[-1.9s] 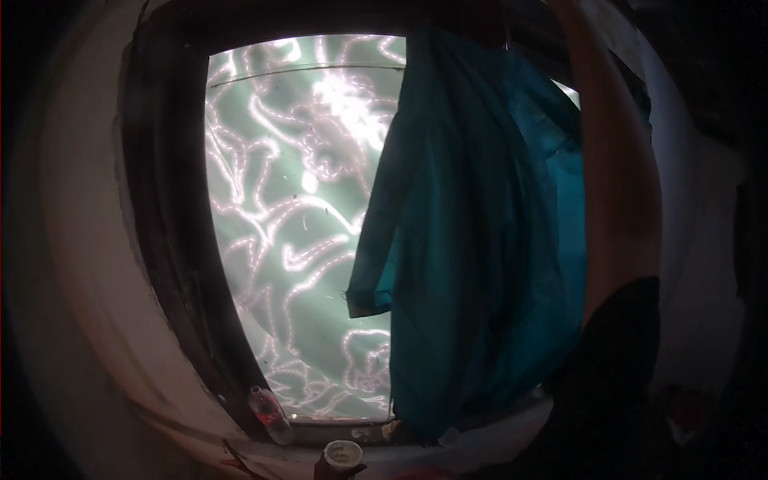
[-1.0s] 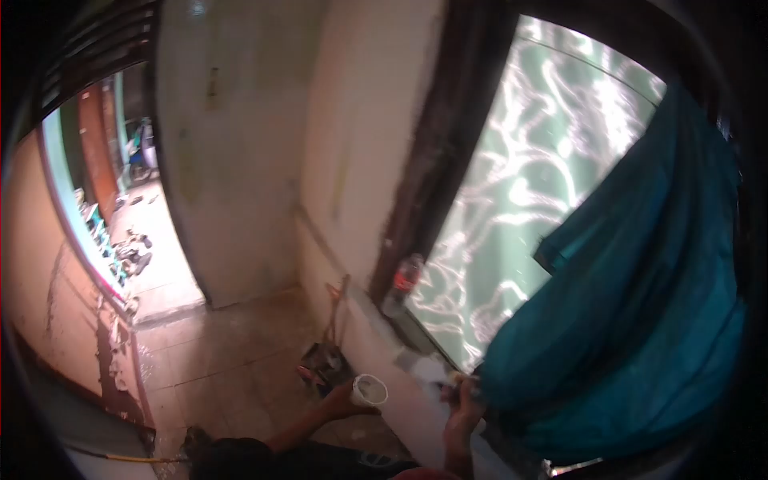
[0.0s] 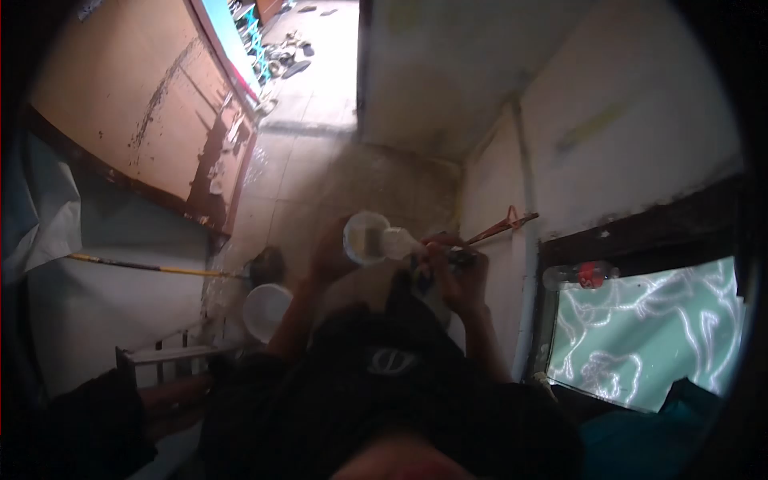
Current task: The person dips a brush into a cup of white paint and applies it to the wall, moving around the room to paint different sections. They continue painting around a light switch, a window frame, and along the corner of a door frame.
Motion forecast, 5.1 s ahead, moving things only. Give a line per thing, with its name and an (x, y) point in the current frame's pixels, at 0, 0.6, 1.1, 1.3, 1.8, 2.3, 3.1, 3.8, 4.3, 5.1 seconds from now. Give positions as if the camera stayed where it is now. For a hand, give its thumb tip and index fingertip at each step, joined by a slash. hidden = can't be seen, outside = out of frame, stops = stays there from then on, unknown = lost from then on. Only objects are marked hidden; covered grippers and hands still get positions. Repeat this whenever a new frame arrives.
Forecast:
small white paint cup: (366, 238) (410, 192) (369, 190) (350, 169) (263, 167) (224, 245) (224, 245) (177, 270) (168, 286) (145, 201)
paintbrush: (410, 247) (450, 179) (392, 173) (363, 155) (257, 145) (218, 237) (218, 239) (172, 261) (166, 277) (147, 191)
wooden door, tan and dark brown: (150, 108) (150, 108) (150, 108) (150, 108) (150, 108) (133, 80) (115, 89) (164, 38) (216, 17) (223, 15)
left hand: (376, 254)/(364, 215) (412, 202)/(395, 167) (377, 198)/(353, 174) (360, 175)/(334, 155) (277, 165)/(252, 161) (230, 227)/(211, 246) (227, 218)/(212, 252) (183, 248)/(171, 265) (177, 277)/(160, 283) (152, 194)/(142, 197)
right hand: (429, 245)/(426, 240) (450, 175)/(443, 171) (383, 170)/(378, 169) (354, 155)/(348, 151) (249, 139)/(246, 141) (144, 187)/(139, 185) (119, 181)/(115, 181) (179, 138)/(180, 138) (233, 100)/(230, 100) (221, 81)/(211, 80)

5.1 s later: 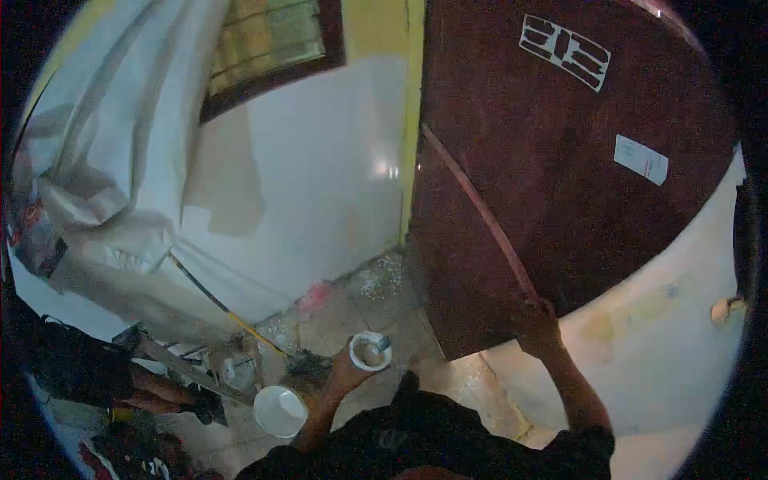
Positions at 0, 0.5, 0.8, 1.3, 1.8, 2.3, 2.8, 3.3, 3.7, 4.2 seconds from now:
small white paint cup: (370, 352) (401, 307) (395, 272) (365, 218) (362, 203) (367, 203) (371, 199) (367, 203) (370, 209) (367, 218)
paintbrush: (379, 346) (415, 301) (408, 262) (372, 204) (382, 183) (390, 185) (389, 183) (423, 93) (422, 37) (408, 115)
wooden door, tan and dark brown: (534, 180) (543, 197) stops
left hand: (387, 364)/(365, 335) (412, 315)/(395, 293) (400, 279)/(385, 259) (372, 222)/(364, 203) (369, 208)/(358, 189) (370, 212)/(359, 190) (374, 206)/(364, 186) (378, 209)/(362, 196) (383, 215)/(365, 202) (376, 225)/(362, 207)
right hand: (520, 326)/(513, 310) (438, 308)/(441, 290) (403, 260)/(404, 259) (371, 202)/(372, 201) (385, 183)/(385, 177) (392, 184)/(391, 181) (398, 173)/(397, 177) (422, 88)/(424, 86) (417, 39)/(420, 34) (408, 116)/(406, 113)

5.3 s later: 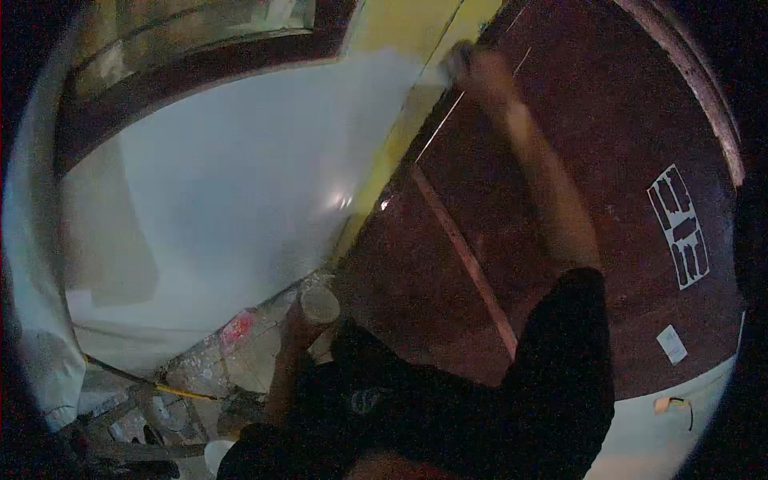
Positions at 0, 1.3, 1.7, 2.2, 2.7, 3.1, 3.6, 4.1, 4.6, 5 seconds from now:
small white paint cup: (319, 305) (317, 305) (307, 318) (297, 316) (307, 315) (310, 320) (312, 323) (317, 324) (315, 323) (309, 325)
paintbrush: (454, 65) (406, 100) (406, 105) (407, 110) (407, 118) (402, 128) (404, 131) (406, 138) (406, 140) (407, 144)
left hand: (338, 316)/(310, 289) (327, 319)/(302, 290) (318, 335)/(296, 304) (311, 331)/(288, 299) (321, 329)/(297, 296) (324, 333)/(301, 300) (329, 336)/(304, 303) (331, 337)/(304, 303) (332, 336)/(302, 303) (322, 336)/(292, 304)
right hand: (452, 56)/(457, 45) (420, 108)/(423, 93) (357, 187)/(357, 176) (400, 110)/(399, 99) (405, 129)/(408, 117) (402, 134)/(406, 123) (402, 137)/(409, 128) (407, 136)/(408, 134) (406, 137)/(414, 129) (404, 140)/(406, 137)

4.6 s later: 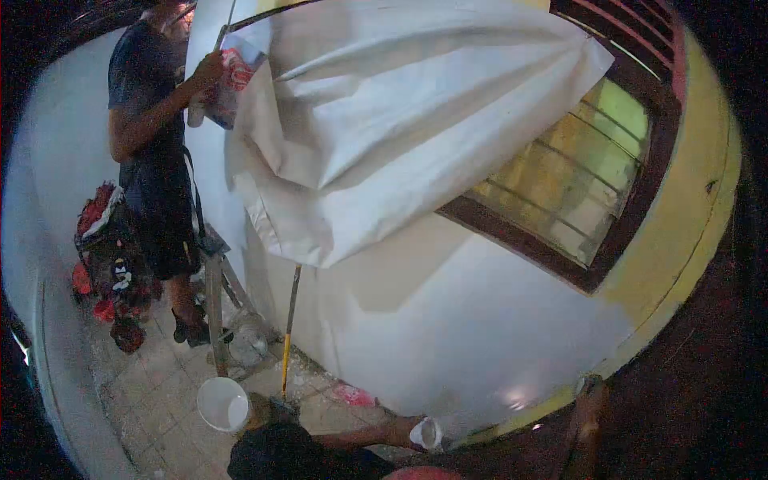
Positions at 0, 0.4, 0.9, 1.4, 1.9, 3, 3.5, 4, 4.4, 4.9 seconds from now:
small white paint cup: (426, 433) (423, 429) (423, 425) (424, 418) (437, 421) (439, 409) (434, 406) (441, 406) (452, 405) (473, 406)
paintbrush: (587, 383) (585, 383) (584, 379) (592, 366) (682, 263) (672, 277) (656, 289) (603, 327) (674, 239) (636, 291)
left hand: (425, 447)/(435, 418) (422, 441)/(429, 412) (424, 438)/(430, 409) (426, 435)/(433, 403) (436, 438)/(443, 410) (442, 425)/(445, 401) (436, 422)/(439, 397) (443, 423)/(447, 396) (457, 420)/(455, 395) (480, 421)/(473, 395)
right hand: (589, 380)/(597, 378) (586, 378)/(588, 377) (584, 376)/(587, 375) (588, 367)/(591, 365) (680, 262)/(686, 257) (668, 290)/(675, 278) (661, 292)/(662, 286) (604, 339)/(610, 329) (676, 245)/(679, 235) (628, 312)/(636, 305)

